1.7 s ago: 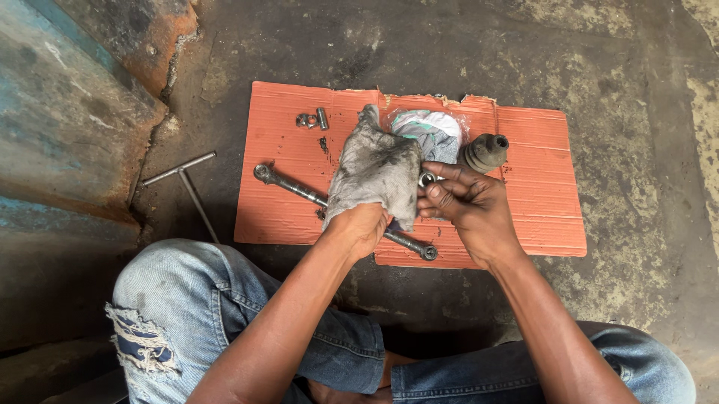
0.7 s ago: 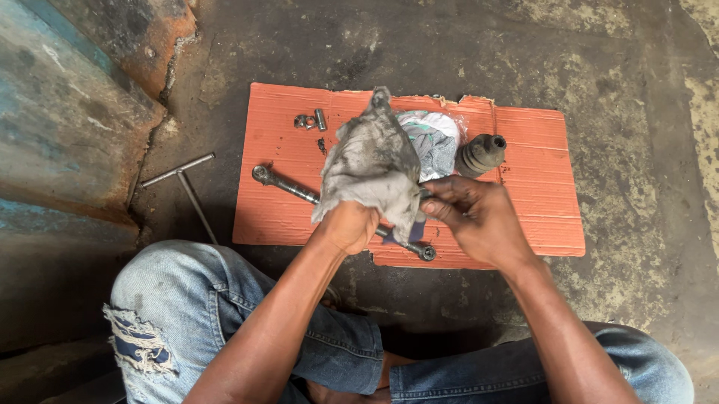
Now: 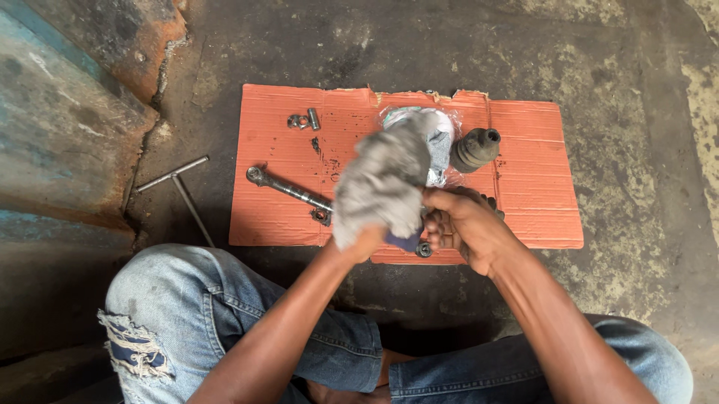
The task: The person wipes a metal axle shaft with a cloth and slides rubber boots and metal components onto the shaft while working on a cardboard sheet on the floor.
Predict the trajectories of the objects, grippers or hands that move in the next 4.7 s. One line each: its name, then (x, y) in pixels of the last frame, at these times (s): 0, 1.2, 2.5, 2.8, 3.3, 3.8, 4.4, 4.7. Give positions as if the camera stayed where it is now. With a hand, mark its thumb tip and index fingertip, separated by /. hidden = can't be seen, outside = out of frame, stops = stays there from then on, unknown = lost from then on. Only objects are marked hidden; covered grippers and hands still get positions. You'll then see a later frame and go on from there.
dirty grey rag with a navy patch: (382, 183) (370, 171) (328, 160) (334, 161) (348, 163) (349, 162) (351, 162) (370, 168)
square metal block with a hole: hidden (426, 206) (347, 184) (352, 181) (374, 188) (371, 183) (389, 193) (403, 203)
left hand: (400, 192)/(414, 193) (388, 191)/(401, 193) (316, 155)/(323, 130) (320, 155)/(326, 132) (340, 167)/(346, 158) (338, 163)/(348, 147) (353, 172)/(362, 166) (362, 183)/(364, 184)
right hand: (424, 196)/(422, 211) (429, 181)/(437, 179) (440, 186)/(446, 186) (452, 182)/(479, 183) (432, 214)/(431, 170) (448, 195)/(448, 156) (419, 210)/(429, 170) (408, 226)/(409, 193)

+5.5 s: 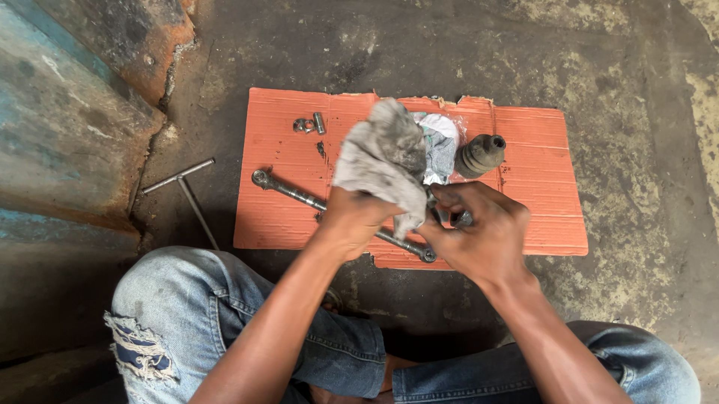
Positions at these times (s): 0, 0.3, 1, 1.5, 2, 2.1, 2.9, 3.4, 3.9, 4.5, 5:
dirty grey rag with a navy patch: (382, 160) (387, 167) (369, 154) (213, 138) (239, 137) (243, 135) (235, 144) (240, 145) (255, 134) (295, 149) (351, 200)
square metal block with a hole: (431, 202) (427, 197) (419, 187) (343, 124) (329, 118) (324, 116) (301, 107) stops
square metal block with a hole: hidden (326, 220) (326, 220) (326, 220) (326, 220) (326, 220) (326, 220) (326, 220) (332, 229) (377, 205) (434, 173)
left hand: (401, 203)/(400, 171) (410, 200)/(403, 171) (367, 156)/(380, 145) (174, 127)/(201, 113) (201, 129)/(229, 113) (211, 118)/(232, 104) (195, 129)/(214, 114) (200, 130)/(223, 110) (213, 118)/(238, 105) (247, 134)/(298, 112) (321, 149)/(358, 146)
right hand: (429, 209)/(441, 188) (415, 212)/(426, 194) (413, 201)/(427, 177) (340, 134)/(347, 118) (302, 123)/(305, 99) (312, 126)/(313, 107) (334, 226)/(319, 214) (346, 237)/(321, 212) (344, 242)/(332, 230) (401, 227)/(393, 210) (446, 188)/(443, 170)

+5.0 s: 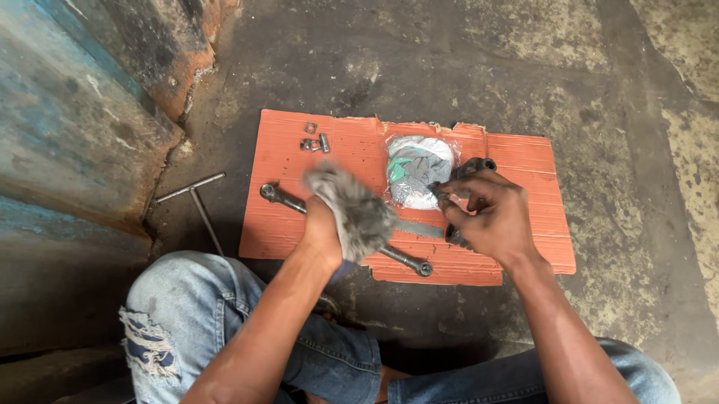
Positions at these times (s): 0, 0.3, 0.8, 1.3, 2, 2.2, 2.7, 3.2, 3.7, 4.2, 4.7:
dirty grey rag with a navy patch: (357, 213) (385, 226) (387, 210) (392, 212) (389, 217) (391, 219) (405, 221) (407, 223) (408, 214) (396, 216) (402, 221)
square metal block with a hole: (436, 190) (414, 197) hidden hidden hidden hidden (409, 202) (402, 206) hidden hidden hidden
left hand: (331, 165)/(366, 163) (363, 174)/(411, 192) (382, 204)/(394, 201) (380, 216)/(389, 201) (385, 218)/(396, 205) (386, 221)/(385, 208) (389, 216)/(400, 202) (389, 207)/(396, 200) (389, 209)/(397, 196) (391, 222)/(395, 208) (400, 238)/(397, 216)
right hand: (446, 203)/(444, 186) (424, 207)/(421, 195) (420, 215)/(430, 187) (430, 193)/(428, 193) (402, 216)/(406, 204) (406, 208)/(406, 209) (429, 185)/(410, 195) (440, 182)/(413, 202) (460, 176)/(437, 178) (417, 213)/(416, 190) (423, 205)/(426, 178)

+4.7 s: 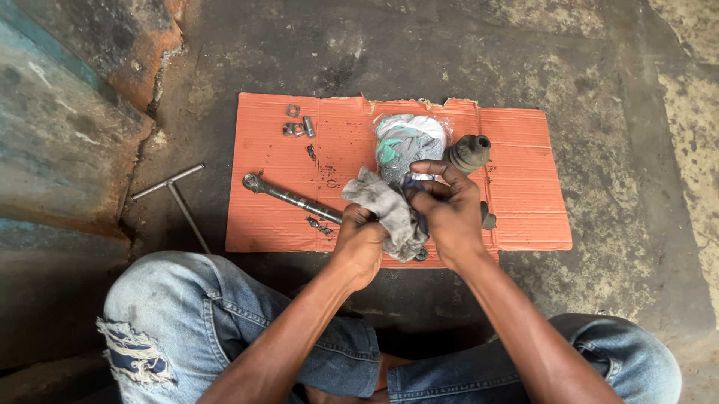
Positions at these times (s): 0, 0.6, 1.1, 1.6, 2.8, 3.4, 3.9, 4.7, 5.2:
dirty grey rag with a navy patch: (390, 211) (377, 205) (389, 210) (377, 200) (390, 202) (393, 198) (384, 206) stops
left hand: (388, 228)/(385, 206) (382, 214)/(384, 199) (394, 221)/(393, 196) (381, 205)/(383, 188) (383, 207)/(383, 192) (372, 203)/(377, 192) (386, 207)/(391, 197) (382, 216)/(385, 186) (384, 225)/(388, 200)
right hand: (411, 194)/(413, 165) (402, 201)/(409, 170) (416, 189)/(428, 164) (410, 194)/(424, 158) (428, 177)/(436, 153) (446, 177)/(446, 148) (404, 200)/(418, 159) (421, 187)/(441, 136) (408, 193)/(436, 150)

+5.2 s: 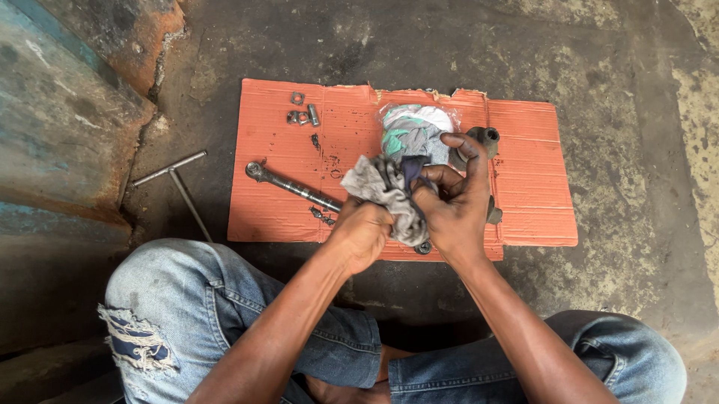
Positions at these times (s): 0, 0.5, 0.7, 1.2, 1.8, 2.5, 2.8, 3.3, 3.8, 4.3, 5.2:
dirty grey rag with a navy patch: (389, 194) (388, 191) (383, 191) (390, 194) (383, 198) (382, 199) (389, 197) (368, 188) (368, 168) (352, 164) (354, 176)
square metal block with a hole: (389, 172) (390, 172) (390, 172) (390, 172) hidden hidden (398, 187) (402, 185) (438, 173) (420, 170) (402, 186)
left hand: (390, 218)/(394, 192) (382, 211)/(387, 193) (385, 211)/(384, 200) (383, 211)/(392, 187) (386, 211)/(391, 200) (382, 211)/(383, 195) (378, 206)/(382, 198) (379, 196)/(384, 184) (370, 189)/(377, 176) (359, 167)/(369, 159) (372, 201)/(375, 193)
right hand: (416, 186)/(445, 142) (427, 194)/(445, 138) (413, 201)/(429, 149) (437, 180)/(445, 140) (418, 200)/(426, 155) (416, 190)/(427, 152) (433, 182)/(433, 151) (418, 193)/(419, 169) (447, 179)/(441, 164) (430, 181)/(424, 164) (401, 195)/(406, 178)

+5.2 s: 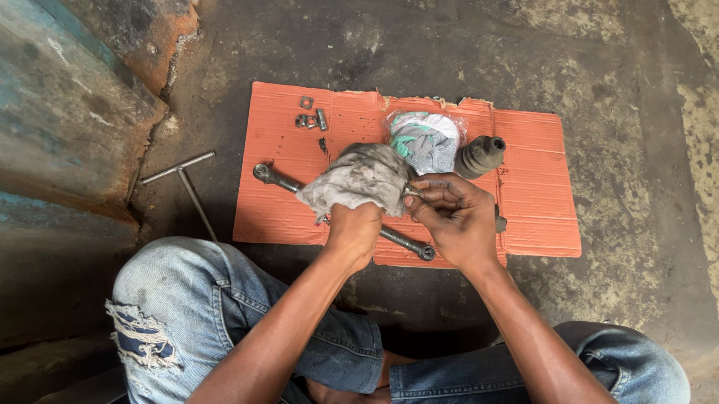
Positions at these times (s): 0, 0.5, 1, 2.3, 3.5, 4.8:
dirty grey rag with a navy patch: (362, 180) (365, 164) (341, 146) (367, 175) (356, 166) (372, 177)
square metal block with a hole: (410, 191) (399, 243) (445, 203) (422, 192) (416, 197) (412, 215)
left hand: (379, 205)/(382, 197) (360, 161)/(377, 169) (354, 167)/(371, 162) (393, 207)/(388, 189) (386, 199)/(383, 183) (405, 214)/(401, 201)
right hand: (409, 200)/(414, 183) (402, 253)/(383, 181) (453, 210)/(445, 153) (424, 201)/(424, 184) (419, 204)/(433, 166) (410, 228)/(434, 155)

